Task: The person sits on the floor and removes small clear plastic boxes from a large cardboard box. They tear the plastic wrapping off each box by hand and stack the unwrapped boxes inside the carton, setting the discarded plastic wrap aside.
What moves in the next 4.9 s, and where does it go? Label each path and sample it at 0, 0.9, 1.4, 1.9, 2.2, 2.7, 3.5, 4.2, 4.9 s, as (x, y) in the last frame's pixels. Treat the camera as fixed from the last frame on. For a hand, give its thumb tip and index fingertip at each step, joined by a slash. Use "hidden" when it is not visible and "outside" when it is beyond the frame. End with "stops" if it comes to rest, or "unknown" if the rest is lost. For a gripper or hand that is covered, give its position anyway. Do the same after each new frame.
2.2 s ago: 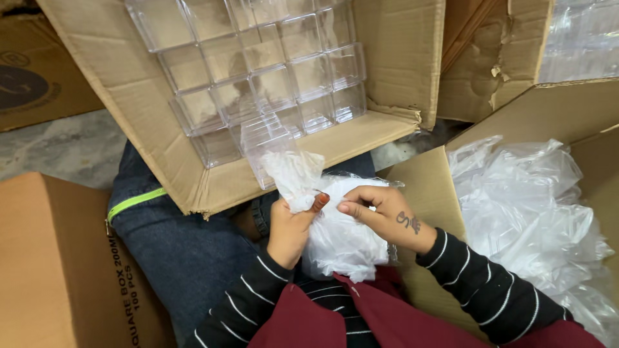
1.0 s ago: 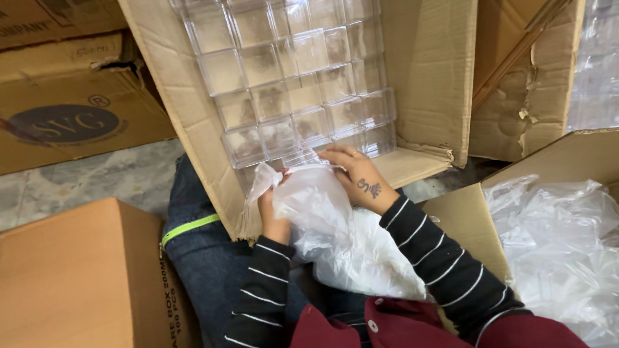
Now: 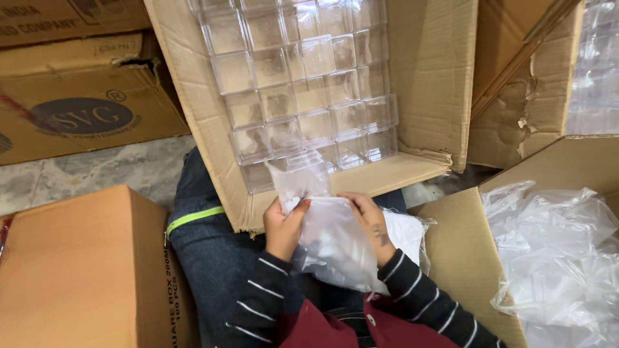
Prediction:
crumpled white plastic wrap: (292, 186) (300, 193) (305, 206) (352, 250) (330, 242) (336, 237) (297, 224) (296, 208) (271, 200)
thin clear plastic bag: (334, 242) (424, 221) (522, 227) hidden hidden hidden hidden hidden hidden
thin clear plastic bag: hidden (319, 253) (328, 271) (357, 226) (382, 248) (376, 262) (349, 269) (330, 244) (320, 237)
left hand: (307, 202)/(304, 193) (316, 210)/(314, 200) (315, 228)/(318, 200) (356, 270)/(364, 264) (351, 254)/(343, 249) (373, 231)/(357, 232) (309, 213)/(323, 237) (317, 208)/(316, 196) (282, 190)/(295, 206)
right hand: (347, 202)/(342, 194) (431, 200)/(427, 195) (596, 223)/(609, 215) (373, 187)/(366, 184) (414, 201)/(414, 199) (389, 216)/(392, 207) (367, 216)/(374, 230) (346, 189)/(341, 192) (368, 173)/(361, 202)

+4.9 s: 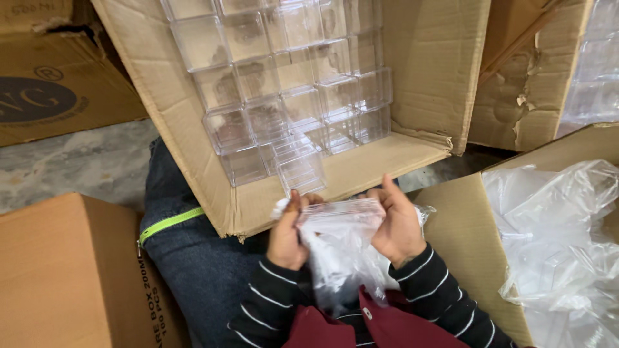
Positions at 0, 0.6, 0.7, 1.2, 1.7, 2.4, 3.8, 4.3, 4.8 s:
crumpled white plastic wrap: (282, 208) (261, 168) (263, 166) (282, 184) (288, 192) (328, 218) (344, 219) (336, 226) (329, 223)
thin clear plastic bag: (340, 246) (306, 208) (305, 208) (333, 240) (340, 246) (355, 282) hidden hidden hidden
thin clear plastic bag: hidden hidden hidden hidden hidden hidden (351, 278) (342, 283) (357, 251)
left hand: (294, 197)/(308, 212) (274, 159)/(264, 161) (274, 162)/(270, 164) (302, 182)/(305, 181) (310, 189)/(308, 190) (344, 210)/(334, 206) (350, 236)/(352, 212) (339, 234)/(328, 203) (347, 225)/(344, 212)
right hand: (389, 177)/(383, 210) (330, 156)/(313, 143) (330, 158)/(313, 144) (364, 185)/(349, 178) (362, 200)/(348, 183) (357, 290)/(342, 255) (339, 265)/(333, 249) (345, 240)/(332, 236) (378, 213)/(371, 236)

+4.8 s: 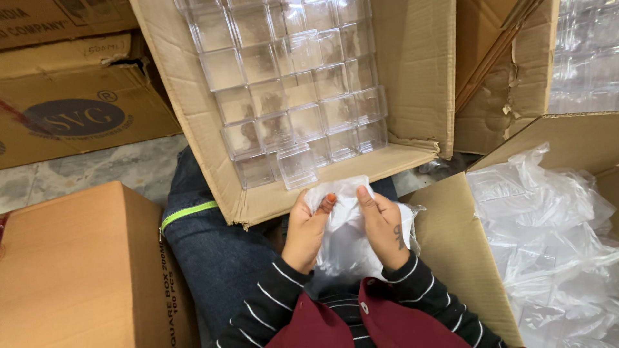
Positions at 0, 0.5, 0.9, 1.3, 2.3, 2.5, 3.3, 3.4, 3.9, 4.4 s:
crumpled white plastic wrap: (317, 198) (308, 203) (307, 216) (312, 212) (304, 208) hidden hidden hidden hidden hidden
thin clear plastic bag: (343, 224) (342, 224) (338, 238) (343, 241) (343, 236) (342, 234) (300, 180) (303, 178) (308, 184) (308, 193)
left hand: (332, 199)/(331, 190) (331, 196)/(326, 200) (334, 209)/(316, 217) (335, 206)/(331, 193) (311, 192)/(326, 205) (300, 192)/(312, 203) (283, 147)/(278, 150) (283, 149)/(278, 149) (285, 161)/(283, 154) (286, 167)/(288, 156)
right hand: (362, 190)/(357, 213) (361, 192)/(357, 216) (350, 203)/(346, 184) (351, 207)/(345, 196) (364, 191)/(358, 201) (380, 185)/(362, 190) (320, 140)/(319, 134) (322, 149)/(320, 138) (329, 161)/(322, 141) (330, 159)/(328, 154)

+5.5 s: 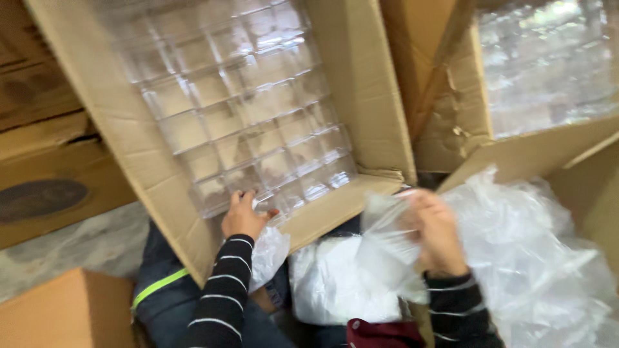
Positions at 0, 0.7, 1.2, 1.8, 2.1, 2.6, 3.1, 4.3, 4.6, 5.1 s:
crumpled white plastic wrap: (263, 232) (229, 235) (299, 281) hidden hidden hidden hidden hidden hidden (341, 306)
thin clear plastic bag: (268, 253) (293, 262) (318, 317) hidden hidden hidden hidden (364, 343) (363, 341) (374, 326)
small clear plastic box: (259, 201) (260, 206) (331, 283) (379, 290) (387, 287) (350, 274) hidden (359, 305) (355, 298) (357, 296)
left hand: (278, 211)/(253, 193) (265, 219)/(233, 216) (321, 290)/(319, 258) unknown
right hand: (415, 197)/(404, 198) (413, 228)/(445, 194) (339, 330)/(332, 246) (361, 309)/(367, 242) (372, 305)/(372, 248) (346, 290)/(344, 270) (352, 306)/(343, 261) (380, 347)/(354, 281) (375, 338)/(351, 271) (370, 309)/(369, 245)

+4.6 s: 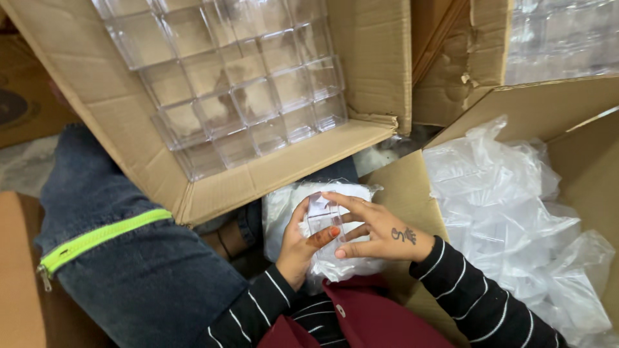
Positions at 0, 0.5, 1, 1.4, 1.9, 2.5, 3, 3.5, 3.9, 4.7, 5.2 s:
crumpled white plastic wrap: hidden (310, 228) (309, 220) (309, 214) (308, 205) (304, 203) (294, 199) (285, 195) hidden hidden (322, 225)
thin clear plastic bag: (329, 261) (341, 249) (341, 273) (335, 218) (341, 241) (339, 241) (351, 222) (341, 231) (330, 231) (338, 245) (406, 242)
left hand: (337, 231)/(324, 196) (323, 226)/(328, 209) (327, 239)/(340, 245) (333, 216)/(329, 174) (340, 210)/(339, 202) (327, 205)/(331, 197) (308, 186)/(314, 199) (302, 200)/(305, 201) (305, 197)/(301, 198) (307, 204)/(311, 209) (346, 221)/(351, 210)
right hand: (340, 257)/(325, 195) (340, 234)/(347, 173) (341, 299)/(331, 295) (332, 282)/(329, 282) (360, 207)/(357, 210) (354, 209)/(354, 209) (410, 156)/(397, 181) (388, 165)/(383, 179) (355, 188)/(354, 178) (359, 210)/(347, 202) (412, 175)/(400, 161)

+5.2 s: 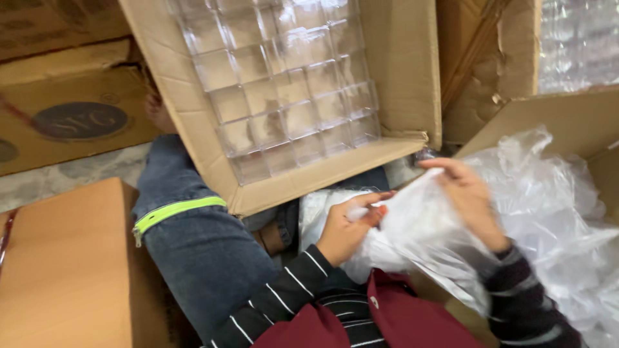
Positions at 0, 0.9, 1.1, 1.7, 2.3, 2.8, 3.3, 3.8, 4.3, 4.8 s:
crumpled white plastic wrap: (358, 213) (244, 119) (249, 113) (261, 109) (275, 115) (279, 124) (271, 110) (248, 141) (258, 157) (257, 149)
thin clear plastic bag: hidden (256, 192) (255, 176) (271, 158) (279, 170) (309, 145) (299, 142) (286, 160) (309, 189) (318, 184)
row of clear plastic boxes: (298, 119) (302, 111) (303, 115) (307, 116) (309, 115) (306, 116) (304, 122) (302, 126) (306, 145) (305, 138)
small clear plastic box: hidden (357, 87) (357, 87) (367, 83) (371, 82) (351, 86) (368, 99) (368, 99) (347, 80) (375, 118)
left hand: (378, 210)/(383, 202) (256, 140)/(241, 122) (256, 130)/(241, 107) (273, 119)/(253, 105) (274, 130)/(267, 107) (279, 130)/(279, 116) (280, 118)/(264, 97) (242, 138)/(241, 134) (245, 153)/(246, 160) (248, 145)/(248, 149)
right hand: (437, 176)/(427, 165) (458, 109)/(468, 90) (359, 81)/(369, 62) (329, 81)/(345, 78) (329, 83)/(346, 79) (339, 77)/(357, 67) (311, 105)/(323, 97) (306, 107)/(306, 84) (356, 80)/(353, 58) (392, 106)/(382, 100)

